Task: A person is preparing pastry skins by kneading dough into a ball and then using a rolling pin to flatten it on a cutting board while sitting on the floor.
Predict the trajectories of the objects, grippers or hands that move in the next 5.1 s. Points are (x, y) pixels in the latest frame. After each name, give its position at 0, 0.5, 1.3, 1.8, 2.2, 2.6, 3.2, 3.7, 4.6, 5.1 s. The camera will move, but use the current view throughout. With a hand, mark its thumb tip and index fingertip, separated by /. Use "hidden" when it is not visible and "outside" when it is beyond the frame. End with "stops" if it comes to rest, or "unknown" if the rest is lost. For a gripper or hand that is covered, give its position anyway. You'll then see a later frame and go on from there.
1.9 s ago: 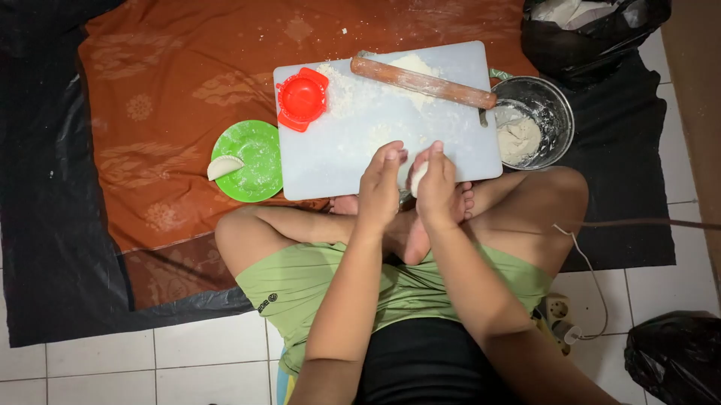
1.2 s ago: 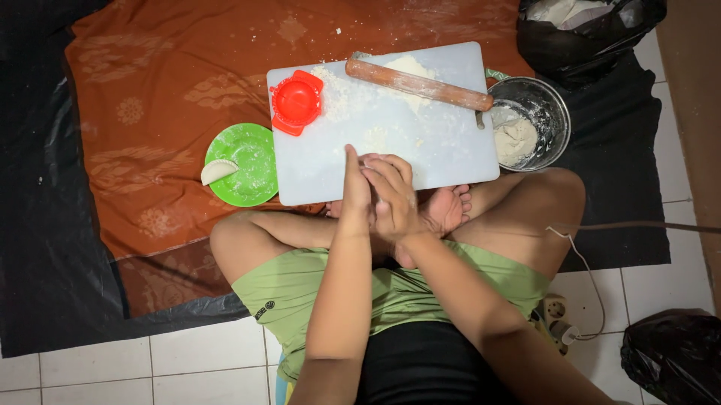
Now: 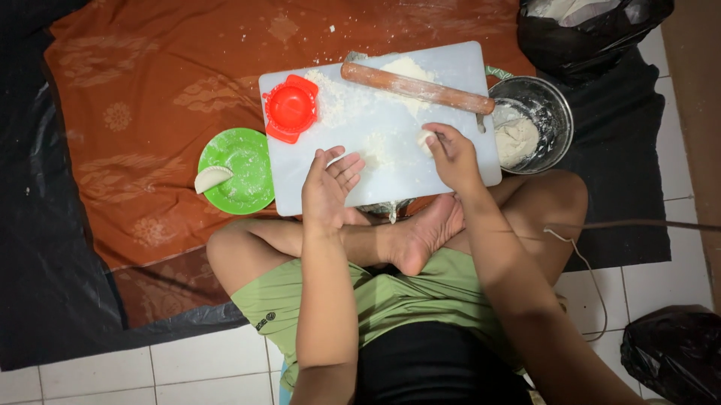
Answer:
small white dough ball: (427, 141) (429, 151) hidden hidden (345, 152) (422, 169) (401, 157) (378, 178) (402, 157) (372, 178)
left hand: (315, 150)/(340, 149) (312, 149)/(336, 149) (290, 158)/(312, 157) (287, 162)/(309, 160) (285, 165)/(308, 163) (317, 159)/(336, 160) (403, 160)/(398, 142) (349, 143)/(371, 152) (395, 160)/(393, 142) (340, 143)/(368, 153)
right hand: (428, 139)/(426, 127) (423, 159)/(428, 144) (384, 133)/(382, 124) (356, 122)/(352, 100) (354, 151)/(336, 144) (435, 145)/(420, 148) (427, 148)/(401, 144) (399, 188)/(378, 159) (423, 136)/(400, 142) (396, 195)/(372, 163)

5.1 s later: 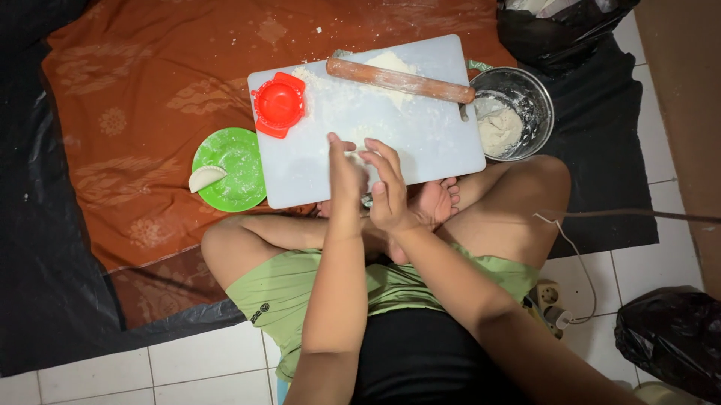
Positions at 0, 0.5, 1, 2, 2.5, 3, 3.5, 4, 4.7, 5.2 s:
small white dough ball: (359, 169) (396, 170) (345, 169) (388, 168) (412, 168) (376, 157) (392, 162) (408, 168) (379, 165) (356, 163)
left hand: (328, 136)/(356, 146) (384, 147)/(380, 144) (334, 144)/(354, 168) (346, 144)/(356, 157) (373, 148)/(387, 134) (387, 155)/(380, 141) (351, 140)/(355, 144) (393, 155)/(390, 147) (372, 145)/(373, 138) (368, 153)/(364, 147)
right hand: (381, 182)/(358, 153) (401, 140)/(395, 165) (387, 161)/(368, 159) (403, 159)/(378, 150) (392, 151)/(394, 166) (405, 145)/(390, 137) (383, 183)/(363, 164) (428, 147)/(407, 153) (410, 157)/(387, 157) (417, 145)/(402, 129)

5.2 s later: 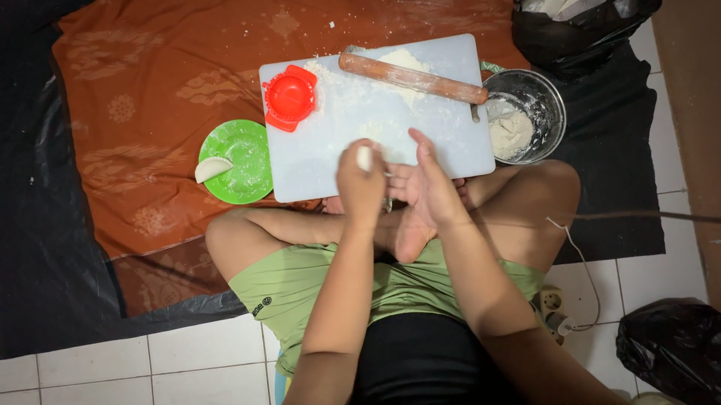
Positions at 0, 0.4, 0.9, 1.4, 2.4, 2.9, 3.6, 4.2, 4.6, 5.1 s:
small white dough ball: (364, 160) (377, 169) (416, 171) (372, 173) (365, 168) (434, 176) hidden hidden (349, 166) (415, 179)
left hand: (377, 151)/(373, 144) (352, 140)/(373, 150) (398, 150)/(397, 139) (363, 142)/(374, 161) (344, 142)/(375, 160) (401, 149)/(392, 137) (360, 141)/(373, 161) (421, 156)/(398, 145) (366, 140)/(360, 155) (395, 151)/(400, 150)
right hand: (426, 144)/(411, 128) (385, 175)/(373, 151) (434, 136)/(424, 142) (412, 183)/(391, 153) (435, 149)/(407, 143) (462, 139)/(433, 156) (411, 186)/(386, 156) (451, 138)/(424, 142) (430, 163)/(397, 145) (422, 152)/(415, 179)

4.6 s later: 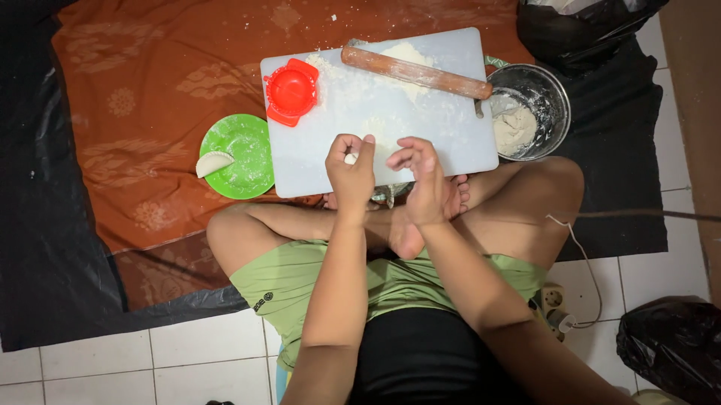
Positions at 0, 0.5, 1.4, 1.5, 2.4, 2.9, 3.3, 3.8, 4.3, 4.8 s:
small white dough ball: (351, 160) (419, 174) (372, 173) (378, 174) (398, 161) (407, 173) (419, 175) (416, 170) (414, 165) hidden
left hand: (369, 133)/(363, 149) (399, 145)/(403, 145) (331, 150)/(368, 156) (343, 150)/(378, 155) (398, 168)/(390, 149) (382, 138)/(396, 144) (382, 152)/(393, 145) (374, 140)/(368, 153) (394, 142)/(392, 143) (372, 134)/(369, 127)
right hand: (434, 158)/(401, 139) (426, 147)/(419, 174) (420, 186)/(393, 157) (407, 197)/(376, 159) (418, 150)/(406, 153) (427, 178)/(401, 153) (431, 143)/(415, 174) (441, 166)/(405, 144) (398, 154)/(400, 169) (432, 161)/(399, 133)

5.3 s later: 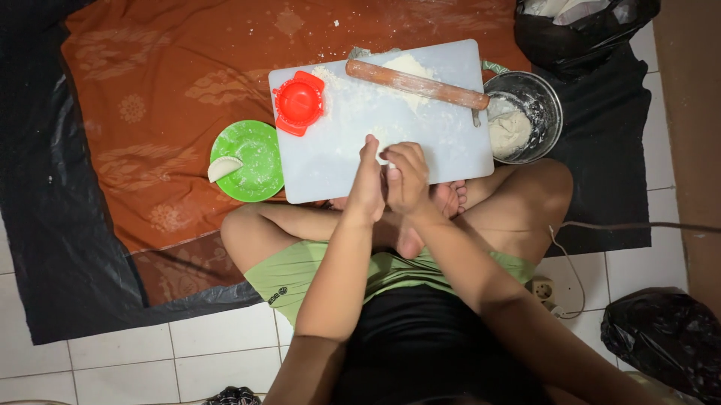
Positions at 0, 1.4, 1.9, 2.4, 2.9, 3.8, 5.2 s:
small white dough ball: hidden hidden hidden (379, 172) (423, 163) hidden (419, 171)
left hand: (367, 134)/(369, 139) (368, 147)/(367, 142) (397, 152)/(386, 131) (371, 145)/(381, 163) (375, 152)/(381, 142) (369, 156)/(375, 156) (379, 160)/(396, 154)
right hand: (393, 170)/(379, 155) (392, 165)/(381, 171) (414, 141)/(402, 139) (403, 196)/(380, 165) (395, 156)/(413, 170) (394, 200)/(372, 179) (396, 155)/(412, 184)

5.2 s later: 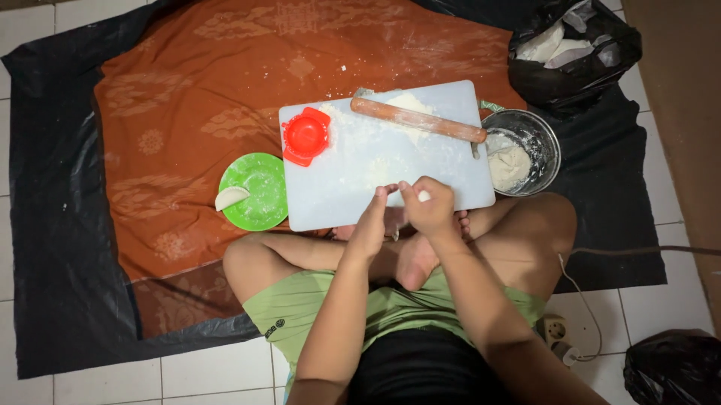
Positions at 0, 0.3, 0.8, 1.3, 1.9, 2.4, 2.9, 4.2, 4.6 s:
small white dough ball: (424, 196) (403, 182) (407, 188) (410, 194) (407, 189) (405, 185) (380, 198) (401, 203) (419, 212)
left hand: (387, 184)/(402, 182) (399, 182)/(400, 168) (363, 171)/(375, 174) (405, 188)/(406, 171) (383, 166)/(395, 177) (405, 188)/(405, 172) (360, 173)/(380, 181) (377, 173)/(385, 168) (393, 188)/(402, 181)
right hand: (402, 181)/(417, 208) (420, 175)/(406, 165) (392, 223)/(376, 195) (430, 166)/(415, 169) (404, 207)/(383, 187) (426, 175)/(406, 170) (407, 220)/(388, 189) (407, 209)/(387, 189) (428, 181)/(417, 209)

